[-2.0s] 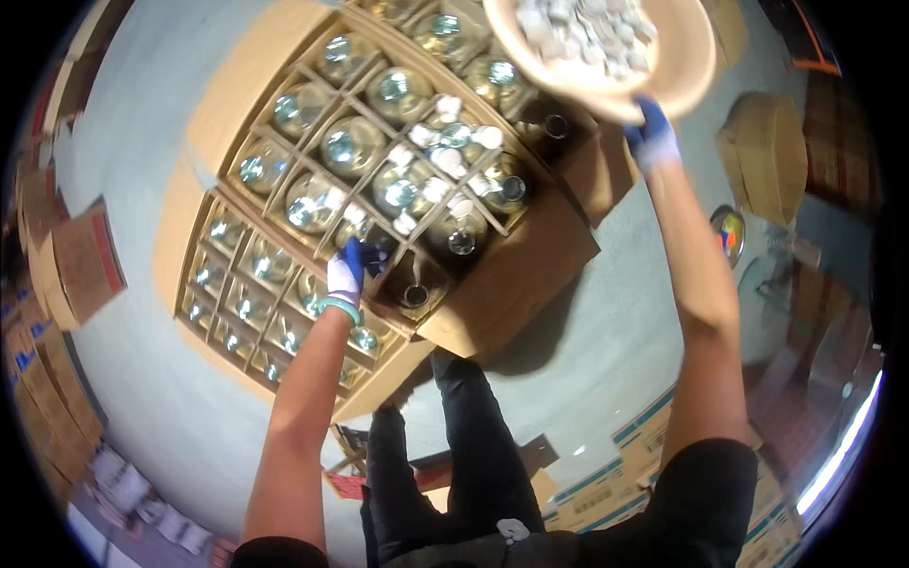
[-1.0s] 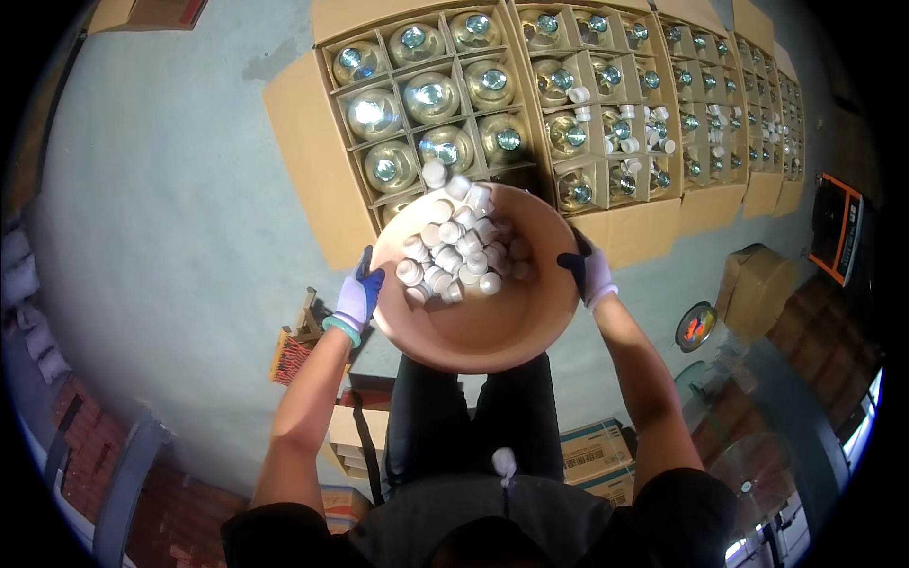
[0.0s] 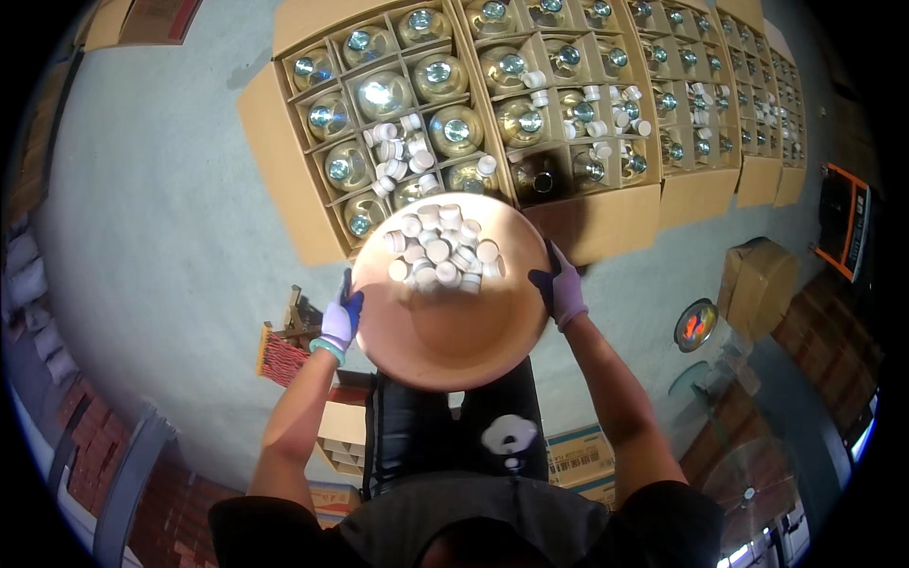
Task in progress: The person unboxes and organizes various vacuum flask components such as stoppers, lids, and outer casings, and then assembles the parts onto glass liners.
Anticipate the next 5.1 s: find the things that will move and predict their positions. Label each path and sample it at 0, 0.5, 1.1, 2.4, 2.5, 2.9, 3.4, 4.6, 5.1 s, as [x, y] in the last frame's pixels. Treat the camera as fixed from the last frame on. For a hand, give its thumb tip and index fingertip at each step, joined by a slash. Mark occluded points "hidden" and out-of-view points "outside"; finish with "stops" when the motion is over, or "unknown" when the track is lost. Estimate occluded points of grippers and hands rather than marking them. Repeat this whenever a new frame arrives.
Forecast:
peach plastic basin: [450, 291] [493, 277] [646, 96] [643, 77] stops
yellow utility knife: hidden hidden hidden [288, 207] [288, 188] [211, 65] outside hidden hidden
cardboard box of pink flask casings: [139, 21] [139, 21] [139, 21] [139, 21] [139, 21] [139, 21] outside [139, 3] [198, 11]
left hand: [358, 294]/[347, 270] [391, 291]/[366, 266] [519, 94]/[521, 74] [135, 282]/[147, 274] [128, 247]/[141, 240] [119, 51]/[122, 46] unknown
right hand: [532, 272]/[545, 240] [564, 275]/[582, 246] [670, 161]/[664, 157] [282, 212]/[293, 206] [282, 193]/[291, 191] [211, 65]/[212, 67] [144, 1]/outside unknown

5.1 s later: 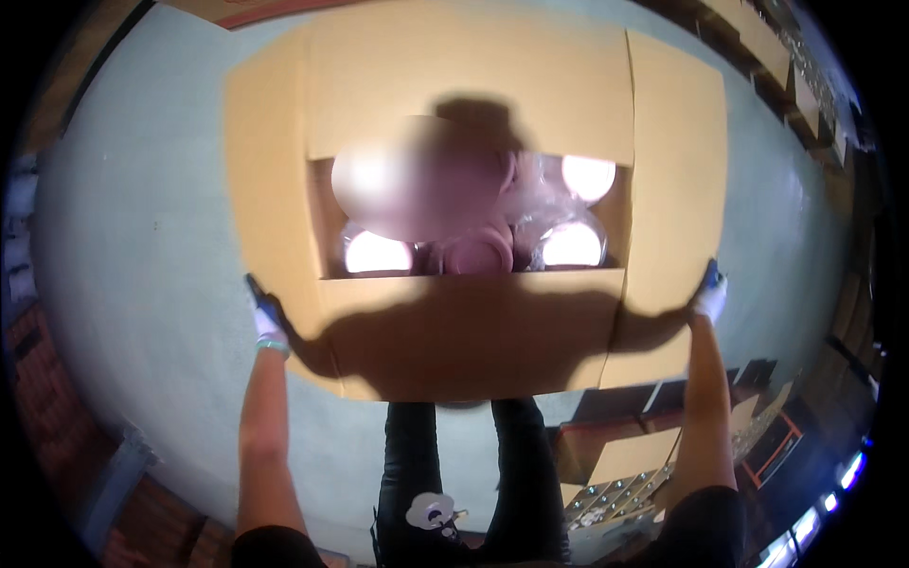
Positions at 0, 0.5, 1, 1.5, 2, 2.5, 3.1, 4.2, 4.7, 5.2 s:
yellow utility knife: hidden [665, 244] [628, 224] [712, 411] [777, 541] [780, 515] [770, 457] hidden [729, 407] [761, 419]
cardboard box of pink flask casings: [469, 216] [473, 212] [466, 188] [671, 317] [824, 453] [817, 462] [799, 422] [797, 425] [805, 408] [805, 415]
left hand: [277, 290]/[270, 275] [317, 225]/[312, 214] [344, 211]/[338, 221] [693, 271]/[649, 226] unknown
right hand: [712, 262]/[710, 272] [650, 236]/[644, 233] [627, 242]/[634, 235] [712, 413]/[712, 408] [783, 534]/[778, 539] [783, 512]/[781, 515] [773, 454]/[767, 458] [770, 471]/[771, 470] [730, 406]/[726, 403] [754, 419]/[751, 419]

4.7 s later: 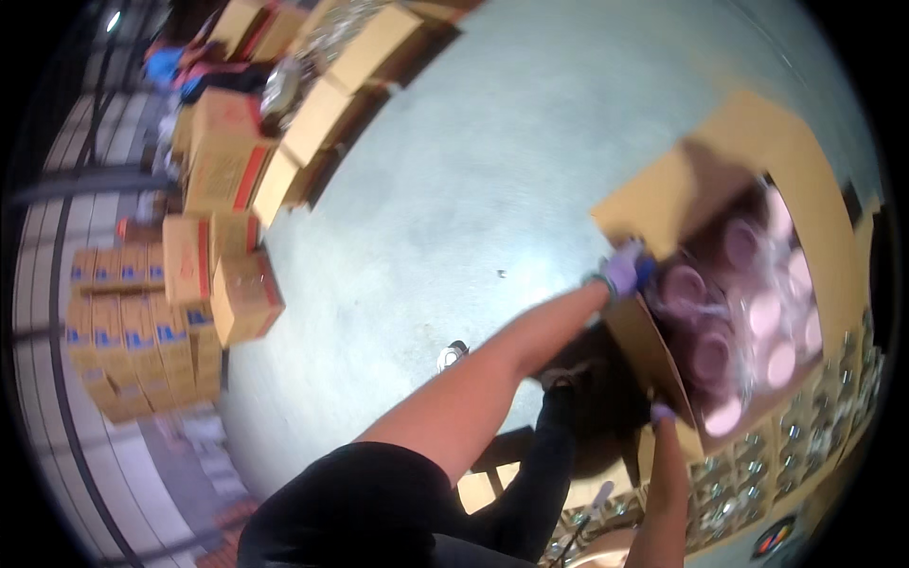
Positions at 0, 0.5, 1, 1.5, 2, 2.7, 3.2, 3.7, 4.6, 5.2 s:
yellow utility knife: [652, 396] [584, 419] [383, 317] [248, 230] [212, 248] [177, 205] [169, 254] [135, 270] hidden hidden
cardboard box of pink flask casings: [731, 305] [768, 268] stops
cardboard box of mint flask casings: [189, 257] [189, 257] [189, 257] [189, 257] [189, 257] [179, 258] [172, 287] [156, 312] [186, 296] [173, 289]
left hand: [632, 264]/[633, 253] [337, 387]/[352, 385] [296, 428]/[307, 426] [278, 431]/[288, 428] [200, 346]/[204, 345] [175, 297]/[179, 301] [163, 345]/[168, 339] [152, 363]/[153, 356] [210, 343]/[207, 338] [168, 317]/[168, 317]
right hand: [641, 397]/[649, 392] [560, 426]/[567, 426] [382, 333]/[388, 332] [248, 241]/[255, 235] [211, 247]/[212, 252] [177, 211]/[181, 208] [168, 254]/[172, 250] [137, 274]/[141, 272] [174, 314]/[175, 312] [153, 256]/[153, 254]

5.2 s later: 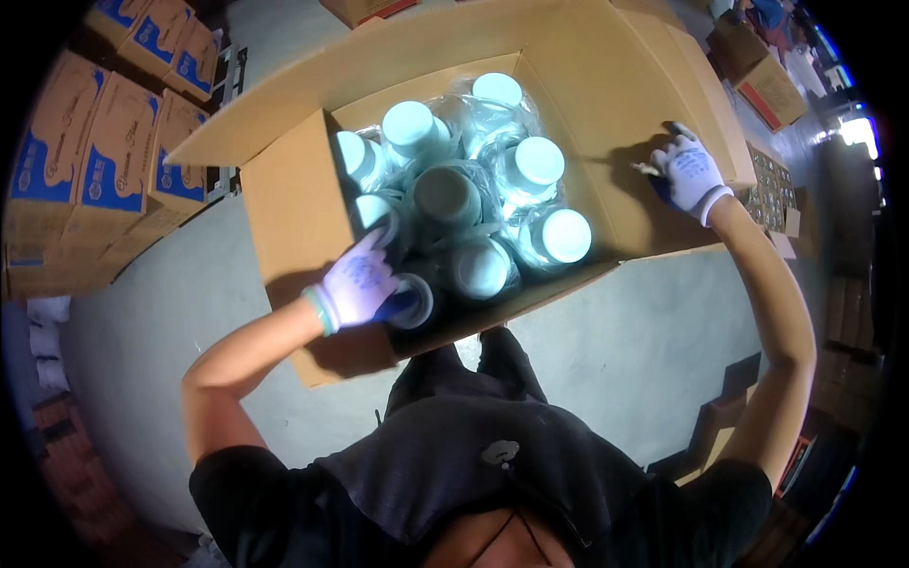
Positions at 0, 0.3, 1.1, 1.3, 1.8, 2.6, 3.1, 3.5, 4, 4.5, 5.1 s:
yellow utility knife: hidden hidden [608, 216] [591, 196] [593, 208] hidden hidden hidden hidden hidden hidden
cardboard box of mint flask casings: [447, 206] [429, 222] [423, 229] [409, 214] [428, 211] [544, 321] [670, 448] [680, 483] [666, 466] stops
left hand: [396, 299]/[379, 293] [214, 312]/[194, 284] [211, 116]/[216, 122] [247, 115]/[232, 119] [318, 123]/[331, 125] [592, 327]/[641, 292] [764, 502]/[763, 503] [737, 517]/[726, 528] [693, 496]/[685, 501] [707, 465]/[718, 466] [709, 456]/[710, 452]
right hand: [659, 175]/[660, 169] [609, 200]/[591, 199] [592, 217]/[608, 213] [584, 211]/[600, 207] [585, 220]/[596, 222] [606, 407]/[608, 403] [589, 491]/[587, 488] [603, 493]/[599, 491] [635, 457]/[629, 458] [621, 465]/[615, 466] [622, 471]/[615, 471]

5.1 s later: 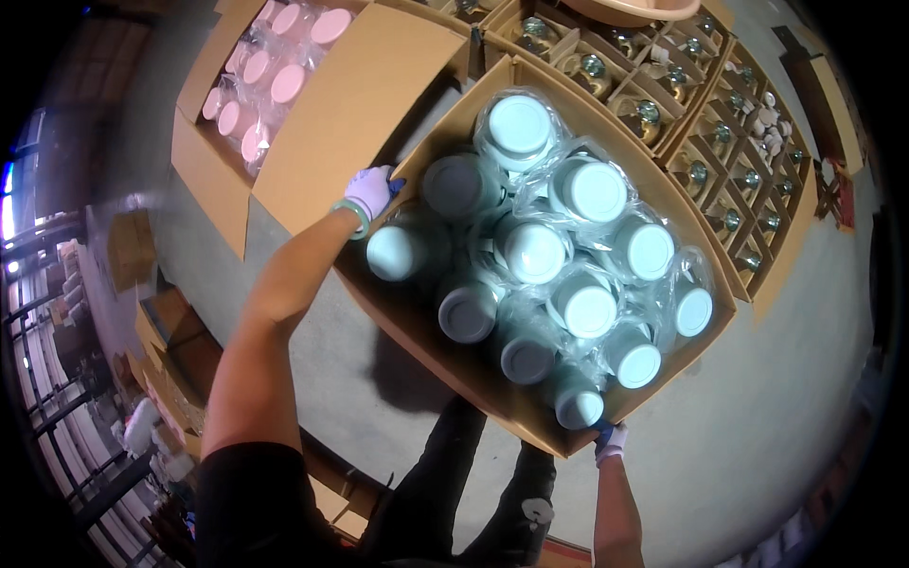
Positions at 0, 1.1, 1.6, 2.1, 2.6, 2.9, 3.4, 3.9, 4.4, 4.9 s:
yellow utility knife: hidden hidden hidden hidden hidden hidden hidden [446, 538] [474, 554] outside
cardboard box of mint flask casings: [537, 256] [483, 226] [478, 204] [466, 188] [432, 160] [436, 162] [452, 228] stops
left hand: [402, 182]/[393, 177] [357, 131]/[342, 124] [336, 89]/[319, 89] [328, 253]/[339, 254] [309, 219]/[317, 218] [310, 223]/[326, 221] [415, 358]/[421, 344] [509, 467]/[494, 452] [616, 512]/[621, 502] outside
right hand: [599, 419]/[607, 406] [584, 360]/[598, 343] [552, 328]/[571, 310] [545, 298]/[572, 286] [508, 264]/[546, 243] [494, 261]/[539, 246] [506, 408]/[502, 399] [445, 539]/[445, 534] [479, 557]/[479, 550] outside

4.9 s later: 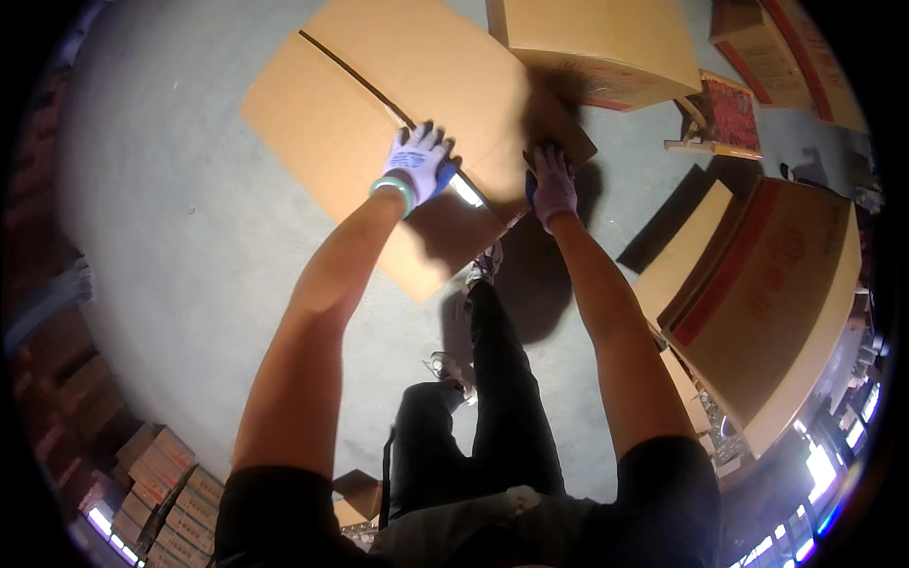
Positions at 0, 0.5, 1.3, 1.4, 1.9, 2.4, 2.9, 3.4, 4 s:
yellow utility knife: [528, 159] [474, 155] [466, 121] [429, 184] [471, 405] [481, 459] [467, 414] [441, 402] [366, 513]
cardboard box of blue flask casings: [416, 128] [389, 162] [385, 155] [379, 172] [415, 284] [418, 270] [423, 282] [417, 256] [406, 434]
left hand: [463, 161]/[460, 141] [293, 284]/[273, 263] [310, 307]/[316, 288] [290, 312]/[294, 293] [235, 286]/[243, 273] [297, 172]/[295, 164] [355, 223]/[365, 207] [353, 221]/[359, 214] [401, 479]/[408, 475]
right hand: [552, 180]/[550, 151] [480, 168]/[489, 137] [466, 139]/[481, 140] [430, 219]/[450, 213] [438, 463]/[444, 459] [481, 458]/[482, 457] [463, 400]/[461, 400] [433, 403]/[442, 399] [366, 512]/[371, 512]

